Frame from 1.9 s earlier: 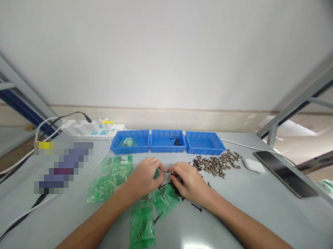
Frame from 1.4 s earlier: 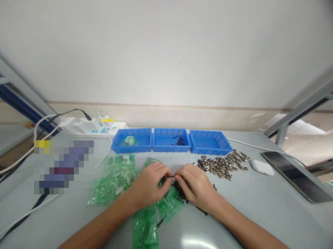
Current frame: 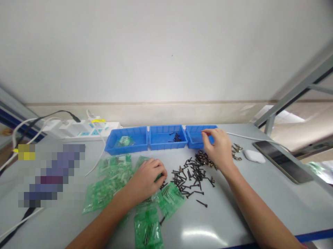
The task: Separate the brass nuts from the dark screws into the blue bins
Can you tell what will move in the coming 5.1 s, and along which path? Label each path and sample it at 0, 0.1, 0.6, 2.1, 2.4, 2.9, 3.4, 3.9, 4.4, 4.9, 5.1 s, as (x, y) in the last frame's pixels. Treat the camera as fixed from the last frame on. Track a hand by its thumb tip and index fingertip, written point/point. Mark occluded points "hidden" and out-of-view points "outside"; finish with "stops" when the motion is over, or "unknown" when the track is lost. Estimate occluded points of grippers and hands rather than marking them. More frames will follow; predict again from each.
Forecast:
dark screw: (202, 133) hidden hidden hidden hidden hidden (184, 123) hidden hidden hidden hidden
blue plastic bin: (200, 136) (200, 136) (207, 134) (207, 135) stops
left hand: (164, 176)/(166, 179) (164, 176)/(167, 177) (160, 163)/(164, 156) (163, 170)/(166, 166) (164, 170)/(166, 167) (162, 169)/(165, 166) (163, 175)/(166, 171) (167, 173)/(166, 175) (170, 167)/(169, 161) (171, 169)/(172, 166) (170, 166)/(170, 165)
right hand: (200, 135)/(199, 134) (193, 138)/(193, 136) (189, 141)/(187, 138) (192, 150)/(188, 149) (193, 147)/(190, 147) (191, 152)/(189, 155) (189, 121)/(183, 117) (181, 165)/(177, 160) (175, 173)/(171, 169) (176, 169)/(175, 169) (175, 170)/(173, 164)

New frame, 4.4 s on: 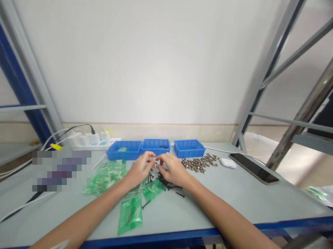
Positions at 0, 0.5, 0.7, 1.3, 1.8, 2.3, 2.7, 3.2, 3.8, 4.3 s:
dark screw: (156, 161) (158, 159) (157, 157) (157, 158) (158, 156) (170, 149) hidden hidden hidden hidden
left hand: (155, 158)/(155, 156) (156, 161)/(157, 160) (155, 159)/(156, 160) (156, 159)/(155, 164) (155, 158)/(156, 162) (158, 171)/(159, 170) (157, 170)/(157, 170) (154, 168)/(157, 167) (154, 161)/(154, 163) (156, 161)/(156, 166)
right hand: (159, 164)/(156, 161) (159, 160)/(159, 162) (159, 160)/(158, 158) (159, 160)/(159, 161) (161, 156)/(161, 157) (171, 149)/(172, 149) (169, 146)/(170, 144) (159, 162)/(159, 160) stops

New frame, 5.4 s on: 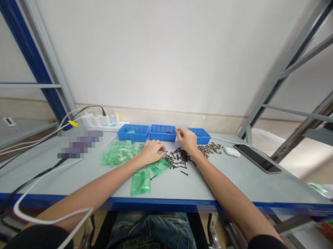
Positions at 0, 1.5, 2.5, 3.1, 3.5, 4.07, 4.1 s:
dark screw: hidden (164, 142) (174, 133) hidden hidden hidden hidden
left hand: (165, 152)/(164, 152) (163, 143)/(163, 144) (166, 151)/(174, 150) (164, 152)/(167, 153) (161, 151)/(166, 148) (160, 142)/(159, 134) (159, 142)/(159, 133)
right hand: (175, 132)/(175, 134) (166, 144)/(165, 144) (175, 132)/(175, 133) (189, 125)/(192, 123) (237, 142)/(243, 144) (173, 138)/(172, 135) (170, 141)/(168, 138)

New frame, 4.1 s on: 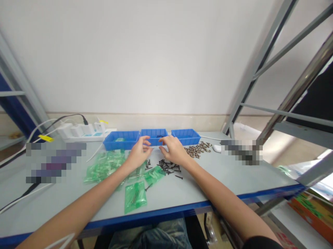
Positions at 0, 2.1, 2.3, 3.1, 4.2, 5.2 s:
right hand: (162, 146)/(160, 143) (175, 149)/(173, 150) (174, 151)/(173, 153) (160, 154)/(154, 153) (157, 155)/(156, 156) (158, 157)/(155, 157)

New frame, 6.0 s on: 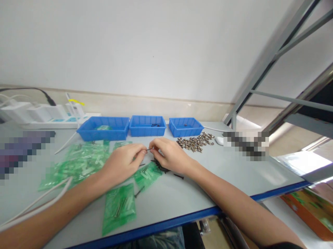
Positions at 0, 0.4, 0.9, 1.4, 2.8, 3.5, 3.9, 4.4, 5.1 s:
dark screw: (148, 150) (164, 132) (166, 126) hidden hidden hidden hidden hidden hidden
dark screw: hidden hidden hidden hidden (148, 149) (152, 143) (145, 149) (148, 149) (148, 149)
left hand: (145, 151)/(146, 156) (141, 151)/(145, 148) (143, 154)/(145, 155) (142, 156)/(144, 159) (145, 154)/(146, 151) (144, 151)/(144, 149) (144, 152)/(144, 150) stops
right hand: (152, 150)/(149, 150) (164, 133)/(163, 134) (168, 127)/(168, 127) (160, 135)/(157, 132) (152, 148)/(151, 147) (156, 143)/(155, 143) (150, 150)/(150, 151) (151, 153)/(148, 149) (151, 154)/(148, 147)

